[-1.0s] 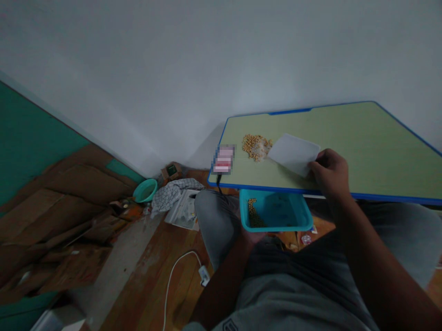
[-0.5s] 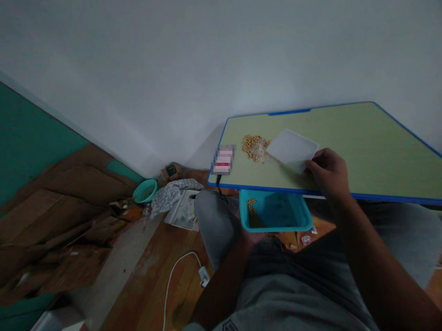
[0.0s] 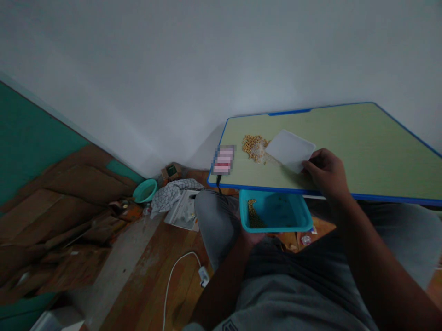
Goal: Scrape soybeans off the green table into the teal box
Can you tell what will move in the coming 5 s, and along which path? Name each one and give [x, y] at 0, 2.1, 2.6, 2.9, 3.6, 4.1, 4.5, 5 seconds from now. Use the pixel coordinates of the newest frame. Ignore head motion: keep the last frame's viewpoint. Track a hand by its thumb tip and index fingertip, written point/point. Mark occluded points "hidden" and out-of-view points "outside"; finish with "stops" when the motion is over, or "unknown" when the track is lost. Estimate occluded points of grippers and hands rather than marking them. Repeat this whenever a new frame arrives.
white plastic scraper: [291, 151] [274, 168] [271, 173] [272, 173] [293, 161] [307, 153] [297, 155] [273, 170]
right hand: [300, 163]/[309, 161] [290, 175]/[298, 173] [289, 180]/[296, 177] [289, 179]/[298, 176] unknown

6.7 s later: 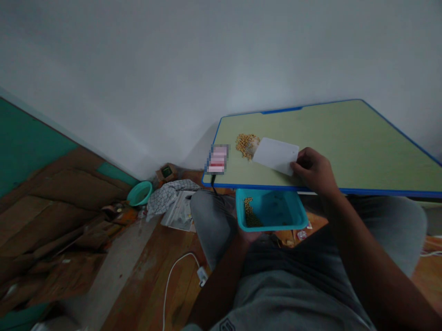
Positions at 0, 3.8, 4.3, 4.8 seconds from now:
white plastic scraper: [276, 155] [270, 147] stops
right hand: [291, 165]/[297, 163] [282, 154]/[285, 150] [281, 154]/[283, 151] [281, 155]/[282, 151]

